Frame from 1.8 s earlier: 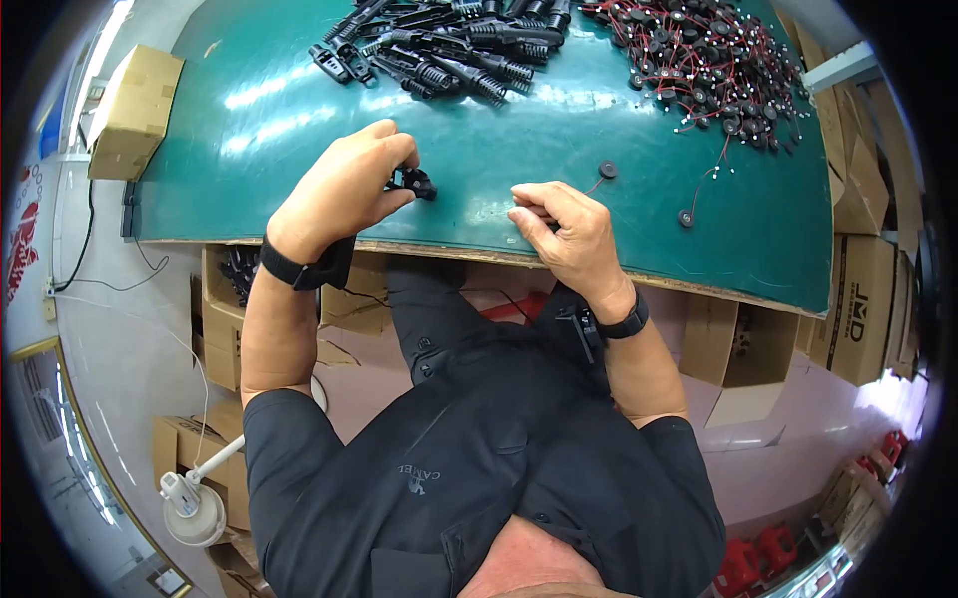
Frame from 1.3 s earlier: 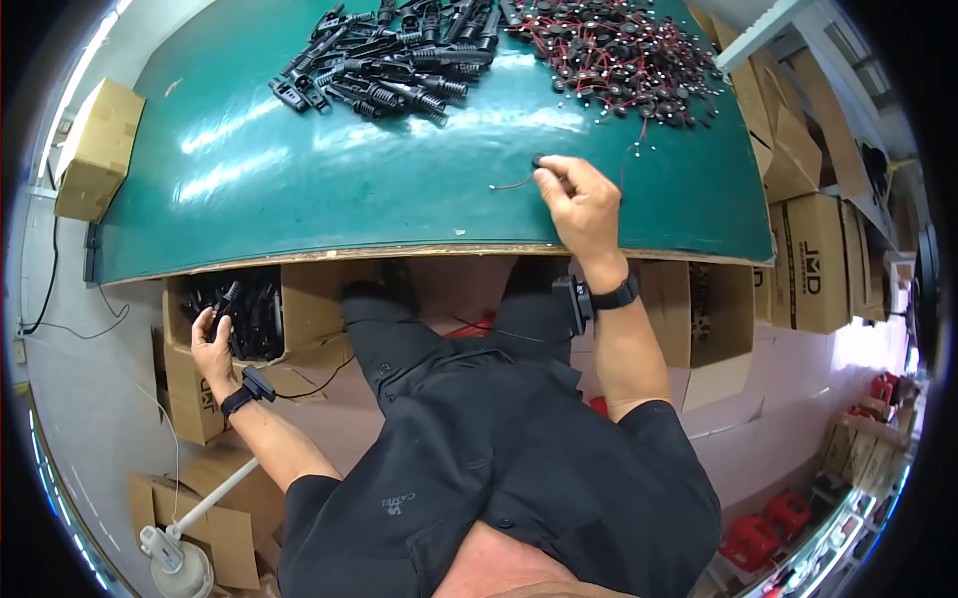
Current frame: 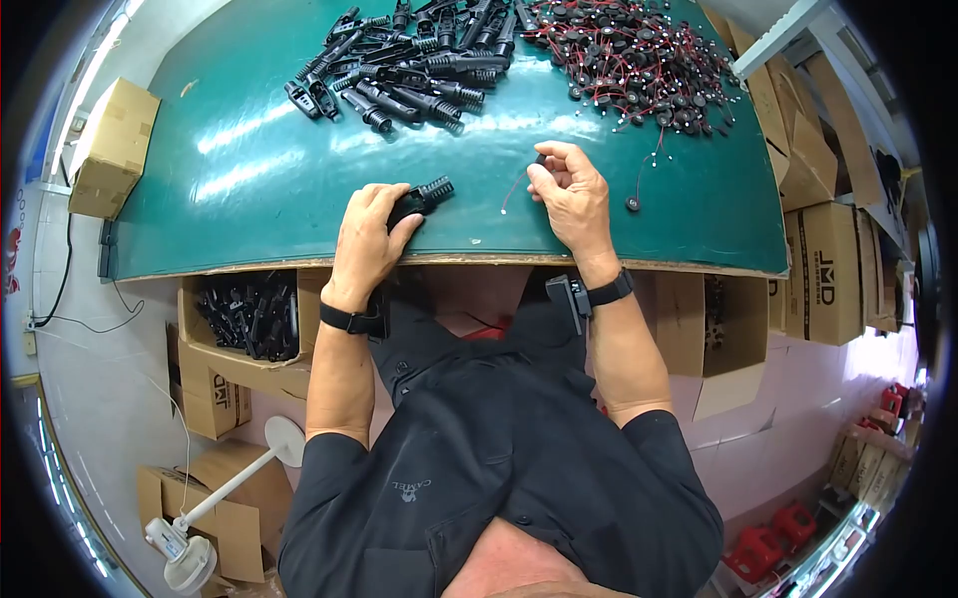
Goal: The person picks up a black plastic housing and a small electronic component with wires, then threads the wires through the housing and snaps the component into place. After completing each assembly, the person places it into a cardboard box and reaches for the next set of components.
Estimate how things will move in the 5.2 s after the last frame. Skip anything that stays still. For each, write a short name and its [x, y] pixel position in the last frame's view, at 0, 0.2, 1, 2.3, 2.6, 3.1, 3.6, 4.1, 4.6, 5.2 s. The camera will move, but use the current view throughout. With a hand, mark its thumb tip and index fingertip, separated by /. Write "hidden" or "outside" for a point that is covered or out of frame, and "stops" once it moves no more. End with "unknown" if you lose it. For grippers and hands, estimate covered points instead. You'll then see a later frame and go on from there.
black plastic housing: [418, 200] [422, 202] [416, 207] [422, 222] [440, 219] [452, 222] [454, 222] [446, 222] [385, 192] [358, 207]
round black component with red wires: [540, 160] [543, 158] [510, 194] [468, 220] [484, 203] [488, 215] [489, 213] [482, 213] hidden hidden
left hand: [416, 218]/[408, 187] [420, 223]/[412, 191] [422, 224]/[407, 194] [429, 233]/[414, 201] [434, 234]/[426, 200] [439, 245]/[438, 206] [438, 243]/[438, 206] [435, 246]/[436, 208] [365, 202]/[377, 177] [346, 224]/[347, 203]
right hand: [530, 169]/[534, 152] [532, 161]/[536, 145] [494, 205]/[518, 176] [458, 233]/[468, 206] [477, 217]/[481, 187] [485, 224]/[483, 198] [489, 224]/[483, 203] [484, 219]/[478, 203] [487, 220]/[485, 199] [488, 225]/[488, 204]

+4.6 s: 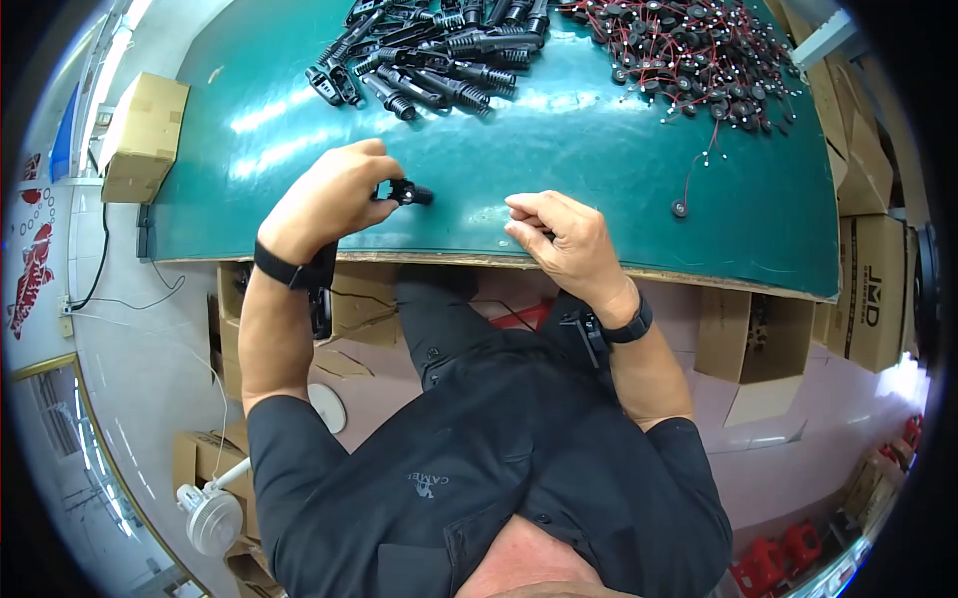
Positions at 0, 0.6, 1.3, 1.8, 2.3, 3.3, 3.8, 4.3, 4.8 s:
black plastic housing: [403, 191] [377, 207] hidden hidden hidden hidden hidden hidden hidden
black plastic housing: [388, 96] [388, 96] [390, 101] [432, 174] [416, 176] [421, 222] [419, 226] [428, 228] [443, 230]
round black component with red wires: [680, 209] [680, 209] [667, 214] [600, 177] [606, 184] [505, 250] [478, 251] [473, 247] [490, 237]
left hand: [382, 202]/[394, 176] [364, 225]/[364, 202] [380, 117]/[388, 84] [430, 191]/[434, 156] [411, 190]/[412, 154] [428, 233]/[415, 200] [430, 234]/[409, 203] [432, 234]/[416, 205] [441, 244]/[435, 208]
right hand: [514, 224]/[511, 202] [514, 231]/[514, 208] [666, 215]/[675, 206] [595, 187]/[600, 175] [598, 193]/[601, 172] [521, 260]/[511, 234] [496, 278]/[489, 249] [490, 272]/[486, 252] [490, 248]/[484, 223]

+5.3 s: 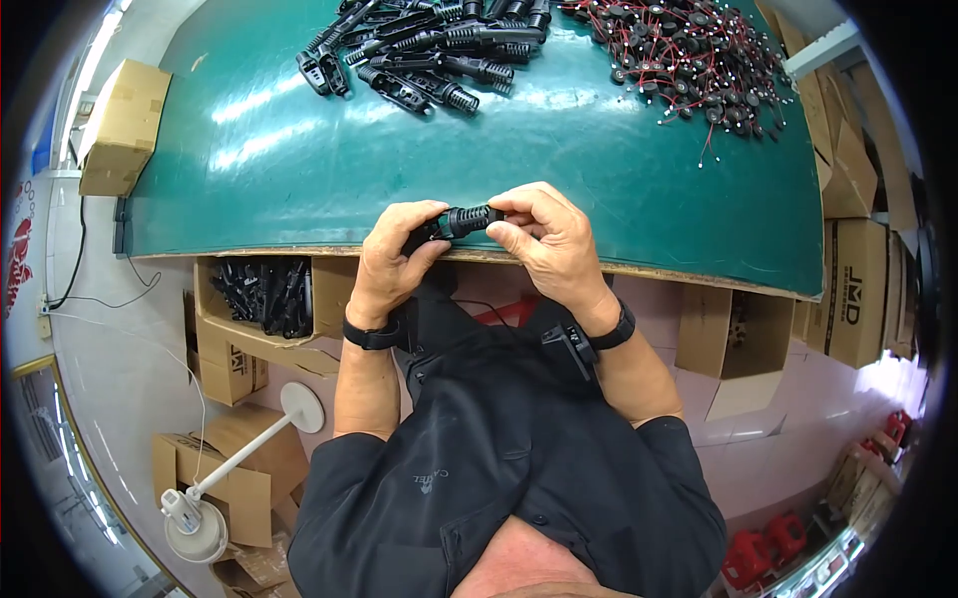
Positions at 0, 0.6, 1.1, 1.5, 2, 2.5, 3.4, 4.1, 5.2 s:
black plastic housing: [454, 224] [458, 227] [454, 228] [384, 182] [391, 184] hidden hidden hidden hidden
black plastic housing: [395, 90] [395, 90] [395, 90] [395, 90] [395, 90] [395, 90] [406, 168] [426, 188] [451, 170]
round black component with red wires: hidden hidden hidden hidden hidden hidden [626, 125] [591, 123] [496, 203]
left hand: [444, 246]/[439, 205] [445, 248]/[445, 208] [442, 249]/[446, 210] [359, 190]/[378, 161] [370, 193]/[387, 169] [267, 224]/[253, 196] [394, 189]/[391, 159] [418, 207]/[410, 176] [455, 204]/[451, 197]
right hand: [489, 230]/[491, 205] [499, 231]/[495, 209] [502, 230]/[495, 210] [503, 230]/[503, 205] [502, 229]/[502, 207] [531, 198]/[532, 181] [623, 131]/[624, 116] [585, 134]/[580, 124] [485, 214]/[491, 191]

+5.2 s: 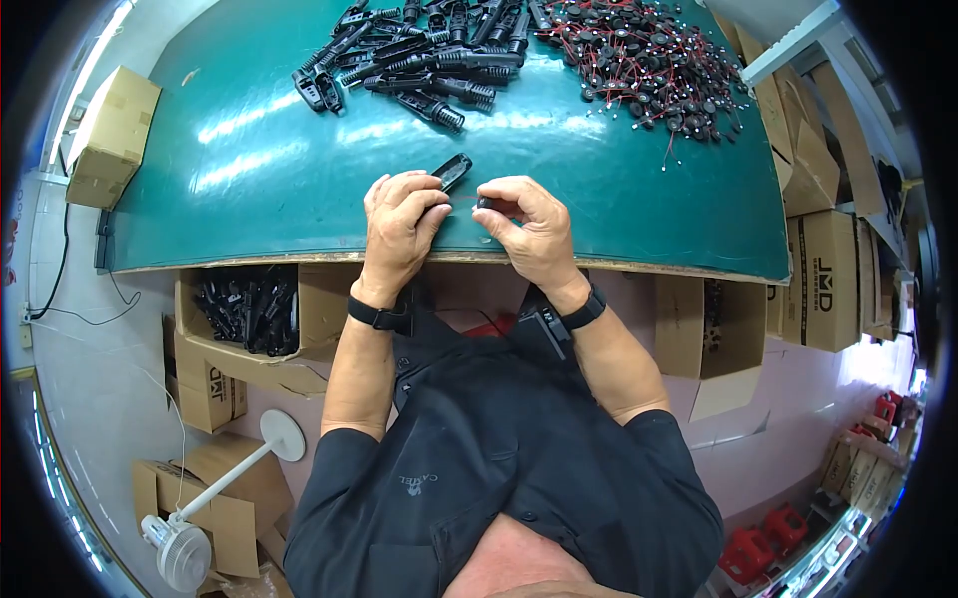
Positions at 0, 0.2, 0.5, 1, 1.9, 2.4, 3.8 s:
black plastic housing: [440, 179] [438, 181] [436, 181] [436, 188] [401, 201] [429, 199] [430, 214]
round black component with red wires: [485, 203] [490, 197] [489, 195] [543, 170] [545, 173] [547, 179] [477, 240]
left hand: [445, 208]/[442, 201] [439, 207]/[436, 203] [431, 213]/[429, 205] [431, 213]/[425, 179] [418, 209]/[407, 178] [436, 217]/[420, 183] [436, 233]/[403, 208]
right hand: [475, 214]/[480, 192] [482, 212]/[486, 188] [479, 208]/[482, 185] [529, 179]/[536, 158] [531, 181]/[540, 162] [533, 182]/[549, 163] [479, 269]/[482, 261]

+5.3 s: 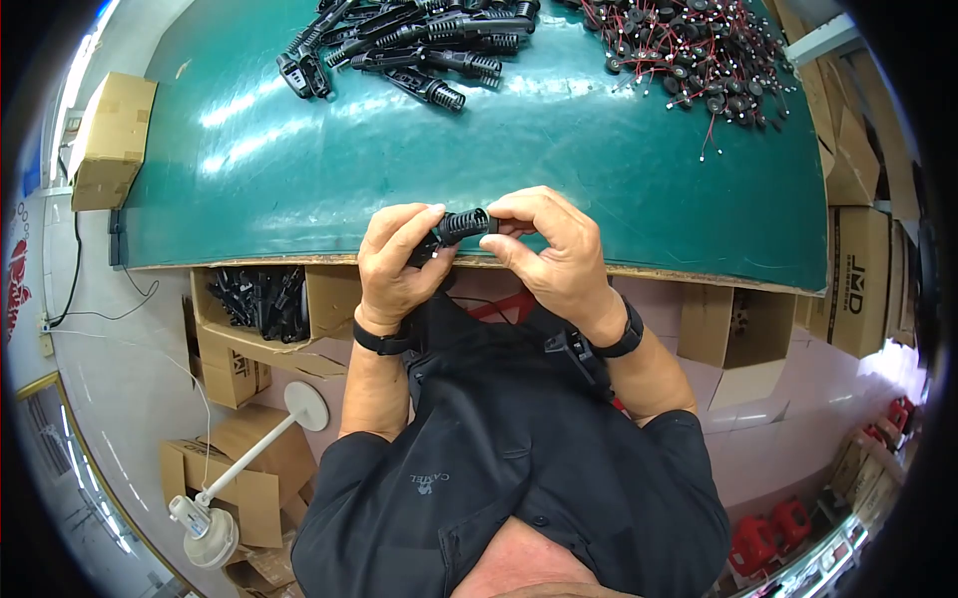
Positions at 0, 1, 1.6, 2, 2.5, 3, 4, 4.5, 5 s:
black plastic housing: [452, 230] [453, 251] [375, 178] [397, 180] hidden hidden hidden hidden hidden
black plastic housing: [427, 87] [427, 87] [427, 87] [427, 87] [427, 87] [427, 87] [427, 87] [427, 87] [426, 116]
left hand: [446, 243]/[439, 210] [448, 268]/[452, 226] [352, 183]/[360, 165] [369, 181]/[374, 168] [234, 275]/[218, 266] [297, 295]/[263, 289] [287, 243]/[263, 227] [258, 242]/[251, 233] [253, 239]/[237, 225]

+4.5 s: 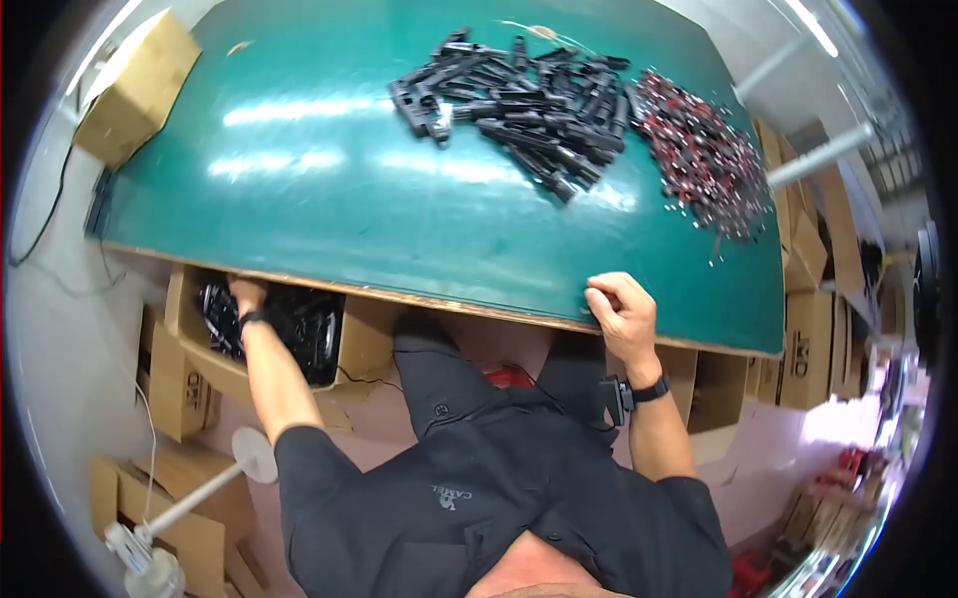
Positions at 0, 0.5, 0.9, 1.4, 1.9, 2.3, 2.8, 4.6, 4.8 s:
black plastic housing: [542, 172] [540, 197] [558, 232] [550, 242] [550, 248] [550, 247] [543, 252] [560, 265] [561, 265]
round black component with red wires: hidden hidden hidden hidden hidden [715, 235] [725, 260] [640, 273] [639, 274]
left hand: [264, 266]/[256, 254] [346, 257]/[330, 235] [542, 264]/[560, 226] [540, 274]/[550, 253] [540, 282]/[549, 262] [539, 281]/[545, 265] [529, 278]/[536, 260] [558, 286]/[564, 257] [557, 286]/[563, 257]
right hand: [593, 287]/[595, 282] [572, 219]/[578, 196] [680, 237]/[688, 223] [697, 228]/[705, 217] [695, 239]/[699, 229] [711, 239]/[714, 229] [714, 255]/[717, 246] [635, 277]/[640, 263] [634, 278]/[639, 263]

